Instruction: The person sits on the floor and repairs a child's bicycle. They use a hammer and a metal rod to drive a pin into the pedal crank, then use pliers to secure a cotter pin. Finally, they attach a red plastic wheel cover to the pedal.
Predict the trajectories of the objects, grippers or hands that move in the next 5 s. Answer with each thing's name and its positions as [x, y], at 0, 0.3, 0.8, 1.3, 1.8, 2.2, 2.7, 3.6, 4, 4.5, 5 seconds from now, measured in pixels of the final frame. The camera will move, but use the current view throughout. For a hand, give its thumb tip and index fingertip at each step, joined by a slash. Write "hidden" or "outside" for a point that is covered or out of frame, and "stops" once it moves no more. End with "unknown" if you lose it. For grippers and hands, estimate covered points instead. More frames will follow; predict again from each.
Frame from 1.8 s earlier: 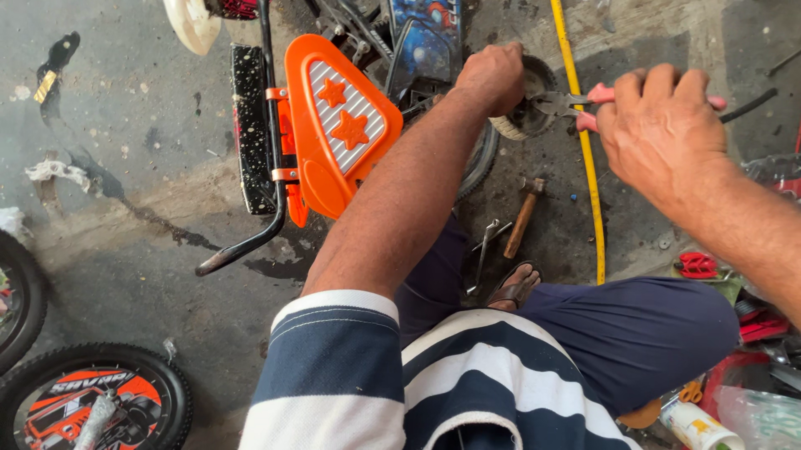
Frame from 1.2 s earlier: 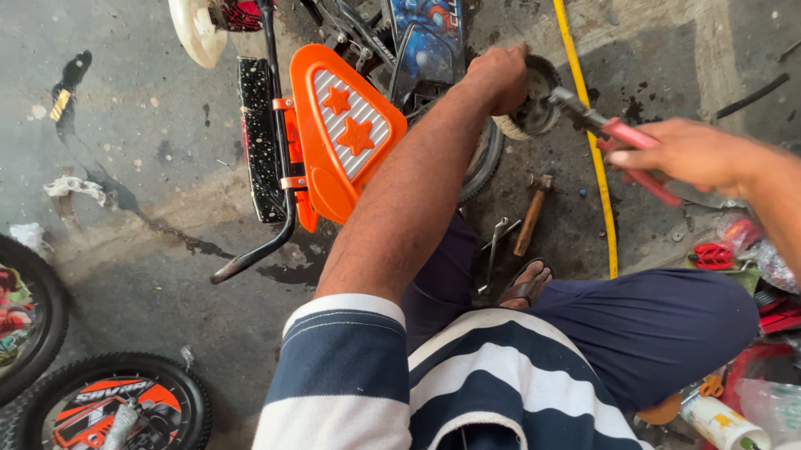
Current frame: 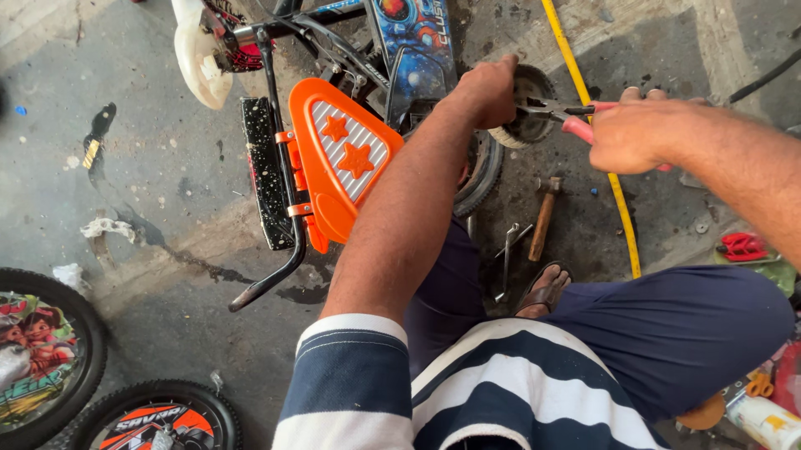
red-handled pliers: [578, 119] [565, 118] [565, 120] [585, 104] [607, 84] [606, 85] [597, 79] [567, 75] [564, 76] [589, 69] [585, 119]
left hand: [504, 109]/[508, 61] [505, 107]/[508, 63] [503, 104]/[507, 61] [506, 104]/[517, 49] [512, 103]/[515, 95] [507, 106]/[509, 87] [506, 94]/[516, 60] [507, 99]/[523, 54] stops
right hand: [602, 150]/[608, 142] [589, 143]/[631, 168] [571, 139]/[619, 162] [605, 120]/[621, 97] [622, 104]/[654, 50] [636, 98]/[645, 49] [654, 90]/[626, 40] [603, 50]/[562, 53] [580, 67]/[590, 36] [620, 93]/[644, 64] [617, 162]/[620, 152]

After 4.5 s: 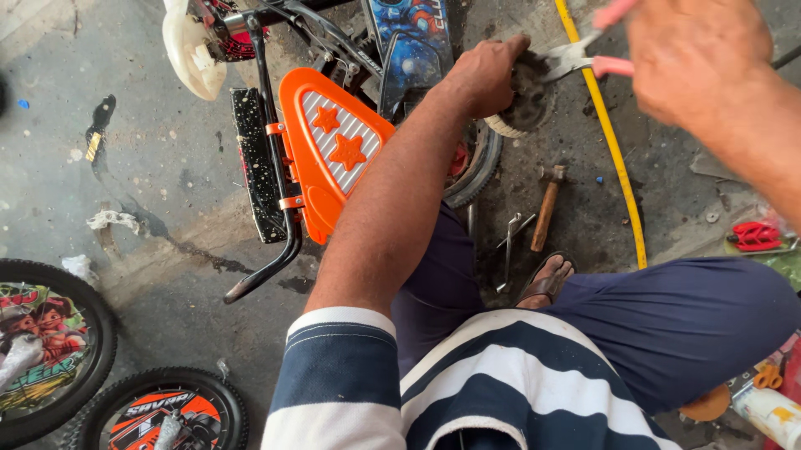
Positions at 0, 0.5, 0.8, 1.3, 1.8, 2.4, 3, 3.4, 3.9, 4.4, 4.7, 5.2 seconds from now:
red-handled pliers: [591, 53] [590, 106] [580, 113] [569, 117] [582, 95] [573, 63] [560, 70] [560, 71] [604, 146] [515, 190] [506, 212] [523, 200]
child's bicycle with orange side guards: [376, 85] [377, 85] [377, 87] [377, 88] [379, 87] [373, 85] [373, 85] [371, 88] [369, 94] [359, 81] [385, 88] [437, 55]
left hand: [499, 86]/[524, 38] [493, 88]/[521, 36] [498, 93]/[523, 39] [500, 94]/[522, 38] [499, 90]/[526, 35] [494, 91]/[521, 37] [501, 90]/[522, 40] [503, 89]/[522, 43] [513, 64]/[503, 49] [469, 70]/[464, 79] [494, 72]/[481, 64] [497, 79]/[479, 87]
right hand: [624, 78]/[651, 45] [622, 151]/[627, 140] [609, 155]/[643, 163] [605, 153]/[637, 172] [593, 120]/[643, 85] [631, 53]/[612, 1] [569, 64]/outside [588, 71]/[604, 18] [602, 190]/[622, 168] [504, 216]/[520, 210] [510, 222]/[518, 205] [766, 262]/[776, 260]

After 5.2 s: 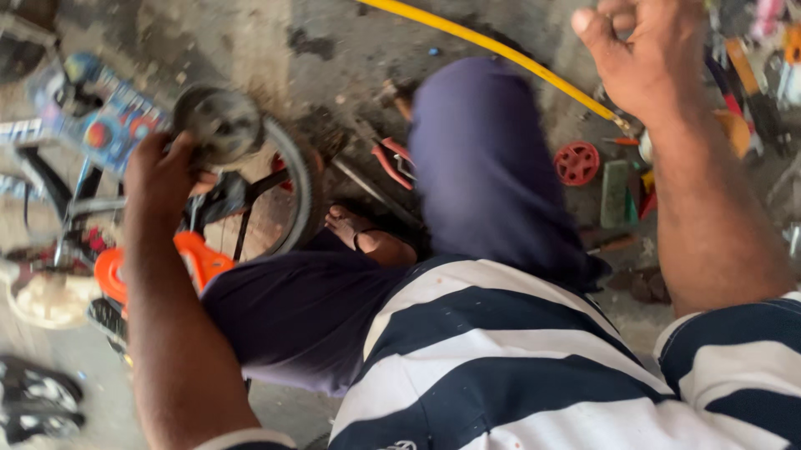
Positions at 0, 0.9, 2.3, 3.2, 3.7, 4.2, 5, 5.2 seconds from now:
red plastic wheel cover: [577, 162] outside [107, 172] [185, 110] [180, 112] [153, 122] [165, 120] [129, 143]
child's bicycle with orange side guards: [113, 188] [117, 164] [164, 175] [157, 176] [156, 178] [151, 179] [157, 171] [158, 171]
left hand: [188, 136]/[196, 148] [196, 78]/[220, 100] [175, 91]/[184, 74] [200, 91]/[212, 97] [200, 86]/[208, 84] [212, 104]/[204, 81] [197, 82]/[204, 81] [172, 60]/[177, 79]
right hand: [583, 24]/[599, 7] outside [183, 147]/[173, 117] [217, 41]/[239, 52] [198, 42]/[220, 53] [232, 90]/[238, 59] [214, 84]/[230, 44] [201, 77]/[198, 40]

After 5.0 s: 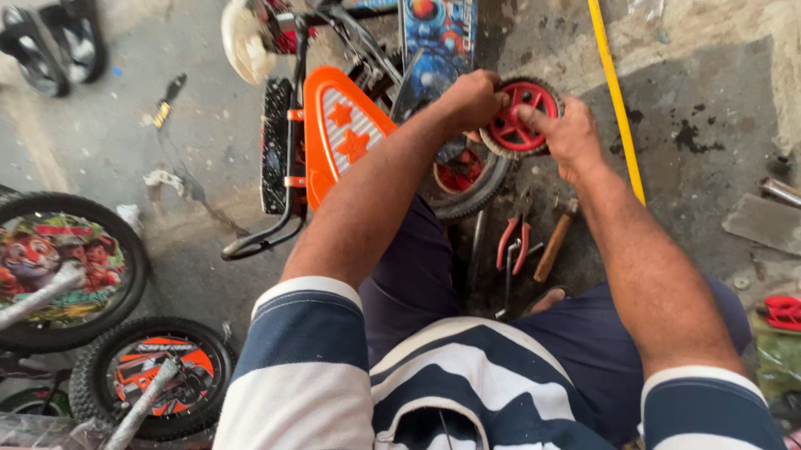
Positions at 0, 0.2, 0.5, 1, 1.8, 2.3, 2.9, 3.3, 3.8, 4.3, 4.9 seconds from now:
red plastic wheel cover: [521, 116] [524, 118] [543, 125] [543, 125] [543, 125] hidden hidden hidden hidden hidden hidden
child's bicycle with orange side guards: [392, 85] [394, 86] [390, 88] [390, 88] [412, 98] [398, 124] [409, 66] [361, 63] [357, 64] [380, 60] [401, 50]
left hand: [509, 95]/[502, 94] [520, 73]/[491, 74] [388, 8]/[387, 18] [254, 209]/[237, 209] [234, 243]/[237, 281] [420, 216]/[332, 235] [465, 156]/[436, 158] [418, 143]/[391, 154] [430, 147]/[403, 153] [460, 161]/[426, 152] [304, 210]/[296, 197]
right hand: [520, 111]/[542, 101] [536, 109]/[550, 86] [635, 85]/[613, 118] [520, 203]/[534, 188] [502, 250]/[512, 201] [501, 242]/[494, 200] [508, 232]/[505, 206] [509, 241]/[505, 211] [503, 242]/[500, 210] [494, 227]/[494, 190] [459, 161]/[500, 124]

